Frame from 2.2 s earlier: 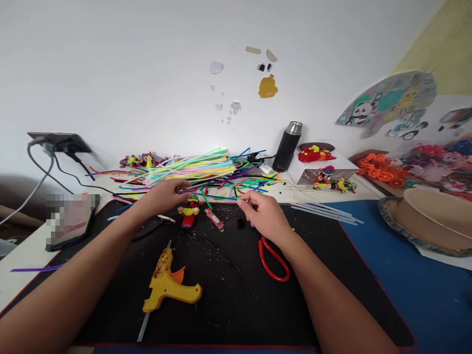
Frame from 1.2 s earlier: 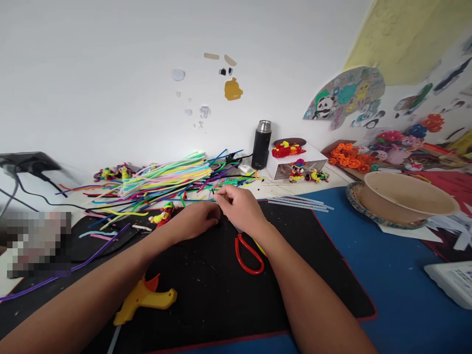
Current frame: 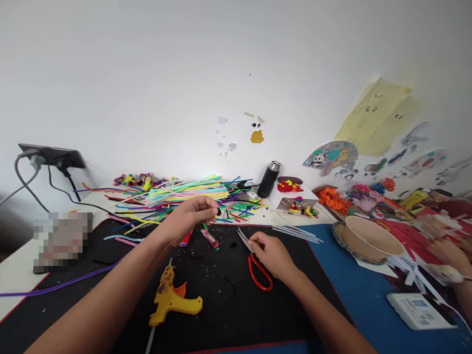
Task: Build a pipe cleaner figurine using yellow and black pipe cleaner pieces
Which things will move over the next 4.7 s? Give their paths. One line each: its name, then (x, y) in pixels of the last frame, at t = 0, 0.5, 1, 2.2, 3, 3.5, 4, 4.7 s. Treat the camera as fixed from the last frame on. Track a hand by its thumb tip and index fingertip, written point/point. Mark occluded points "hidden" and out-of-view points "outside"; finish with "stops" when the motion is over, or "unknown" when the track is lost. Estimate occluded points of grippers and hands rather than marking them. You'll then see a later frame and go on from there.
yellow hot glue gun: (170, 299) (170, 299) (170, 299) (213, 242) (233, 216) (235, 219) stops
small black pipe cleaner coil: (218, 211) (218, 213) (211, 207) (195, 193) (202, 196) (210, 202) (214, 204) (213, 203)
left hand: (223, 212)/(217, 211) (223, 214)/(223, 209) (215, 208)/(214, 204) (198, 195)/(198, 190) (206, 197)/(199, 195) (213, 202)/(206, 200) (215, 204)/(211, 202) (215, 204)/(210, 202)
right hand: (250, 241)/(249, 246) (259, 269)/(258, 258) (244, 270)/(242, 266) (215, 248)/(205, 255) (231, 216)/(224, 223) (229, 216)/(222, 229) (228, 218)/(225, 235) (227, 218)/(227, 238)

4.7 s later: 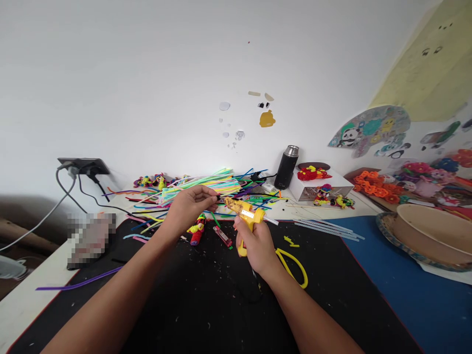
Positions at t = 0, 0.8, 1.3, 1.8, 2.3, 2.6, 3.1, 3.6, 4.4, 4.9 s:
small black pipe cleaner coil: (218, 198) (219, 198) (218, 199) (218, 198) (217, 198) (218, 198) (219, 199) (218, 198) (217, 198) (205, 187)
left hand: (221, 199)/(216, 197) (221, 198)/(216, 198) (221, 199)/(216, 198) (219, 197)/(216, 198) (219, 197)/(215, 197) (219, 197)/(215, 198) (220, 199)/(217, 200) (219, 198)/(215, 199) (220, 197)/(215, 198) (208, 189)/(204, 189)
right hand: (234, 214)/(237, 236) (234, 215)/(237, 236) (235, 215)/(237, 234) (235, 216)/(237, 235) (233, 217)/(238, 237) (232, 217)/(236, 237) (234, 216)/(238, 235) (235, 216)/(238, 234) (231, 218)/(235, 236) (227, 223)/(233, 240)

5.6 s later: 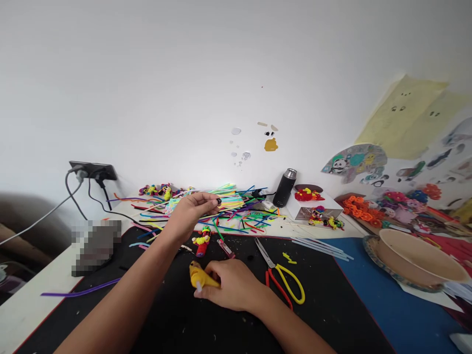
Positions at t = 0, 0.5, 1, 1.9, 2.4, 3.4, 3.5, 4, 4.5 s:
yellow hot glue gun: (201, 278) (185, 302) stops
small black pipe cleaner coil: (219, 202) (228, 207) (240, 219) (241, 220) stops
left hand: (223, 202)/(218, 201) (232, 208)/(226, 209) (244, 220)/(237, 220) (245, 222)/(237, 225) (247, 226)/(238, 228) (244, 226)/(237, 226) (244, 225)/(237, 226) (245, 227)/(237, 228) (211, 218)/(208, 218)
right hand: (194, 295)/(204, 282) (231, 219)/(231, 227) (241, 222)/(239, 225) (242, 223)/(241, 225) (243, 223)/(242, 226) stops

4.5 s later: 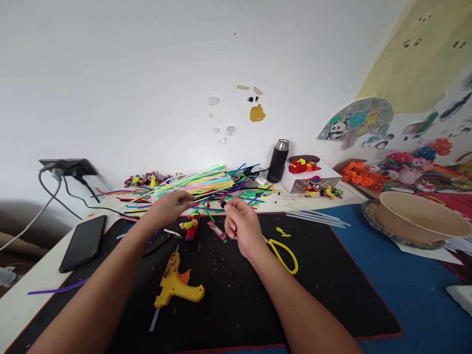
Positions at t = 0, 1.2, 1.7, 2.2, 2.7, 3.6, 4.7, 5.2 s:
small black pipe cleaner coil: (223, 204) (212, 214) (206, 222) stops
red and yellow pipe cleaner figurine: (191, 224) (196, 228) (195, 204) (198, 204) (200, 206) stops
left hand: (195, 202)/(194, 202) (203, 215)/(203, 210) (194, 190)/(190, 184) (197, 188)/(193, 180) (199, 190)/(196, 181) (199, 193)/(199, 181) (200, 193)/(203, 184) (200, 192)/(204, 184)
right hand: (224, 204)/(228, 208) (213, 215)/(218, 219) (206, 226)/(211, 229) (206, 226)/(213, 229) (207, 226)/(214, 229) (209, 227)/(214, 228) stops

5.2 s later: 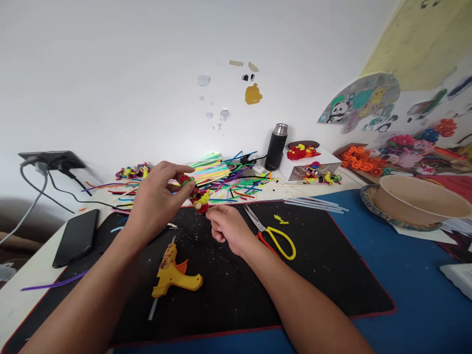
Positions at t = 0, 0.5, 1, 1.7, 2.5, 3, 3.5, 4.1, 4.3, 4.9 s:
left hand: (192, 181)/(196, 173) (190, 178)/(192, 170) (186, 176)/(188, 167) (186, 175)/(188, 168) (188, 177)/(190, 168) (190, 178)/(192, 169) (192, 179)/(194, 171) stops

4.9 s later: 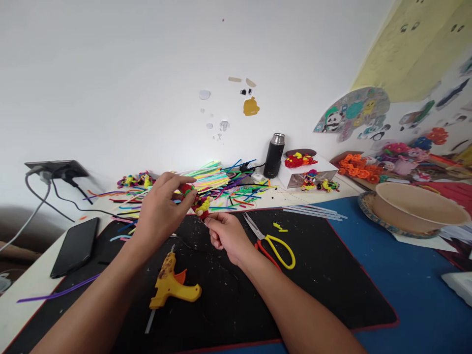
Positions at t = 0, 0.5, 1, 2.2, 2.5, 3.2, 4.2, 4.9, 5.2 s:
left hand: (194, 189)/(197, 183) (192, 188)/(194, 181) (187, 185)/(190, 178) (192, 189)/(194, 181) (193, 188)/(195, 182) (186, 183)/(186, 177) (191, 185)/(189, 180) (183, 182)/(191, 181) (181, 185)/(190, 184)
right hand: (203, 219)/(207, 222) (204, 219)/(206, 222) (202, 216)/(204, 221) (204, 220)/(202, 222) (203, 220)/(202, 222) (203, 213)/(204, 222) (204, 209)/(208, 219) (202, 213)/(205, 220) (201, 213)/(205, 220)

